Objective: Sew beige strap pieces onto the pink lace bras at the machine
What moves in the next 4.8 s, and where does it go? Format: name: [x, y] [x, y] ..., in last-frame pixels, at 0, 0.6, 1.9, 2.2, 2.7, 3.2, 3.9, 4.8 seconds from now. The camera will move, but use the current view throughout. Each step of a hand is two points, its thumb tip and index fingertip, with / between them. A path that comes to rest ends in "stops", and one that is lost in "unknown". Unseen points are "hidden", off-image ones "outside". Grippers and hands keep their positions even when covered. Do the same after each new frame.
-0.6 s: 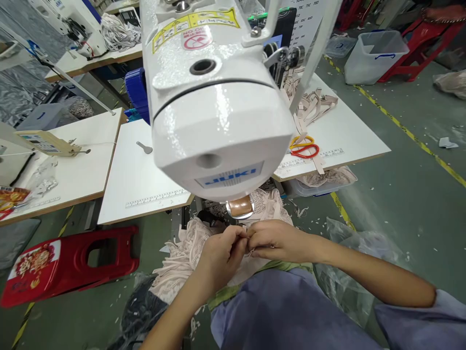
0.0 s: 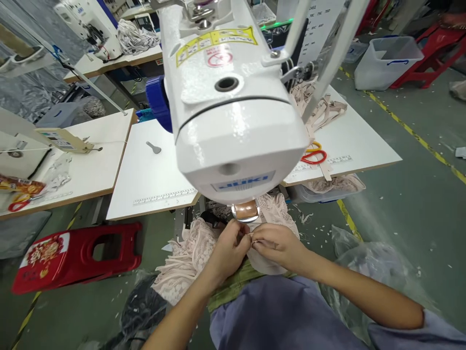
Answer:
pink lace bra: [264, 261] [259, 262] [261, 251] [262, 241] [258, 235] [252, 234] [270, 230] [268, 227]
beige strap piece: [250, 236] [253, 241] [255, 230] [246, 213] hidden hidden hidden hidden
left hand: [248, 235]/[250, 239] [247, 235]/[253, 239] [253, 230]/[254, 235] [243, 220]/[244, 217] [235, 222]/[242, 211] [231, 218]/[244, 213] [240, 219]/[247, 206] [237, 220]/[243, 206]
right hand: [252, 243]/[251, 250] [255, 243]/[249, 247] [257, 234]/[254, 238] [252, 214]/[251, 222] [248, 207]/[246, 209] [257, 216]/[252, 200] [251, 196]/[240, 191] [256, 196]/[243, 189]

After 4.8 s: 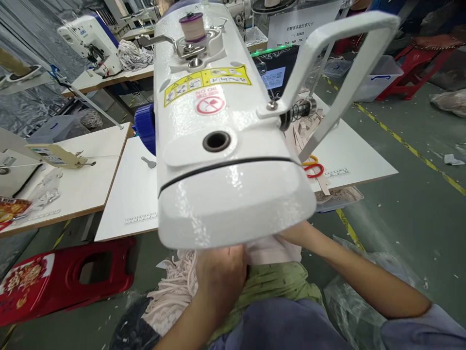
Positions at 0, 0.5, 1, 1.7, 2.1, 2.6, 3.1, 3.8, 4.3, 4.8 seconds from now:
pink lace bra: [269, 252] [267, 255] [212, 309] [252, 271] [258, 271] [271, 269] [269, 274] [277, 272] [275, 275] [271, 275]
beige strap piece: hidden hidden [206, 258] [239, 246] [240, 251] [242, 258] [244, 266] stops
red and yellow scissors: [312, 167] [312, 167] hidden hidden hidden [300, 169] [340, 198] [396, 128] [366, 155] [343, 267]
beige strap piece: hidden hidden hidden hidden hidden hidden hidden [364, 154] [361, 189] [361, 189]
left hand: [236, 243]/[242, 227] [243, 251]/[241, 252] [203, 274]/[201, 292] [236, 251]/[243, 250] [241, 245]/[246, 253] [244, 248]/[244, 257] [243, 248]/[249, 252] [251, 251]/[250, 254] [248, 247]/[253, 252] [246, 248]/[251, 254]
right hand: [255, 217]/[241, 208] [261, 232]/[261, 231] unknown

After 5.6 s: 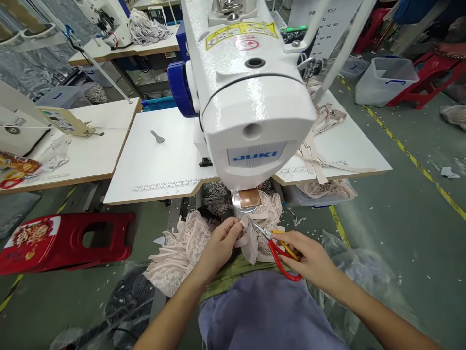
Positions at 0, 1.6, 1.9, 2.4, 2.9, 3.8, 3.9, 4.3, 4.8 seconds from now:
pink lace bra: [256, 243] [265, 235] [270, 255] [270, 218] [270, 218] [263, 209] [265, 210] [273, 212] [272, 212]
beige strap piece: [242, 236] hidden [280, 227] hidden hidden hidden hidden hidden hidden
red and yellow scissors: [280, 253] [298, 157] stops
left hand: [241, 224]/[243, 234] [231, 224]/[237, 226] [274, 241]/[268, 250] [246, 214]/[248, 206] [242, 210]/[243, 202] [238, 202]/[240, 205] [238, 202]/[241, 205] [246, 202]/[250, 202] [244, 205]/[247, 204]
right hand: [283, 250]/[268, 238] [281, 188]/[277, 184] [274, 243]/[256, 225] [258, 185]/[259, 186] [249, 178]/[248, 177] unknown

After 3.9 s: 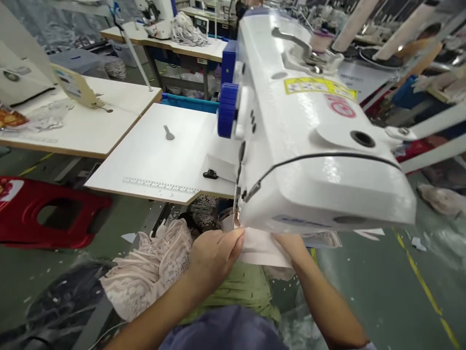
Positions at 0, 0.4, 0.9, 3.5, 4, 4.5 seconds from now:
pink lace bra: [264, 249] [270, 252] [270, 252] [267, 314] [260, 300] [258, 302]
beige strap piece: [363, 231] [363, 231] [363, 231] [362, 216] [343, 244] [292, 281]
left hand: [241, 235]/[240, 235] [248, 236]/[250, 236] [244, 238]/[245, 235] [266, 297]/[242, 292] [255, 269]/[250, 256] [263, 303]/[265, 274]
right hand: [259, 214]/[253, 207] [269, 211]/[264, 209] [264, 211]/[263, 209] [329, 213]/[326, 212] [329, 217]/[319, 219] [277, 268]/[264, 271]

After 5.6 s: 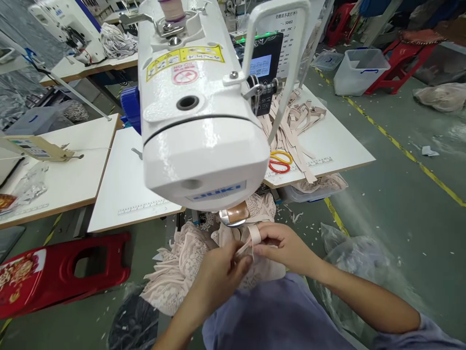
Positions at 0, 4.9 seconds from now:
pink lace bra: [256, 264] [257, 224]
left hand: [248, 254]/[249, 251] [252, 229]/[244, 212]

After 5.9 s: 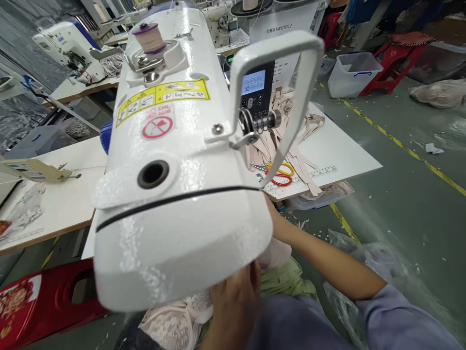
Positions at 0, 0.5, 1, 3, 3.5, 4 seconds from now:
pink lace bra: [274, 255] [255, 252] [244, 260] [238, 294] [260, 299] [250, 270]
beige strap piece: hidden hidden [244, 240] [226, 274] [250, 278] [249, 255]
left hand: [251, 254]/[249, 231] [218, 253]/[210, 238] [205, 244]/[215, 245] [200, 278]/[208, 288] [250, 289]/[245, 298] unknown
right hand: [237, 204]/[230, 204] [253, 217]/[250, 215] [257, 244]/[250, 230] [253, 285]/[251, 280] [250, 279]/[255, 285] [256, 260]/[252, 261]

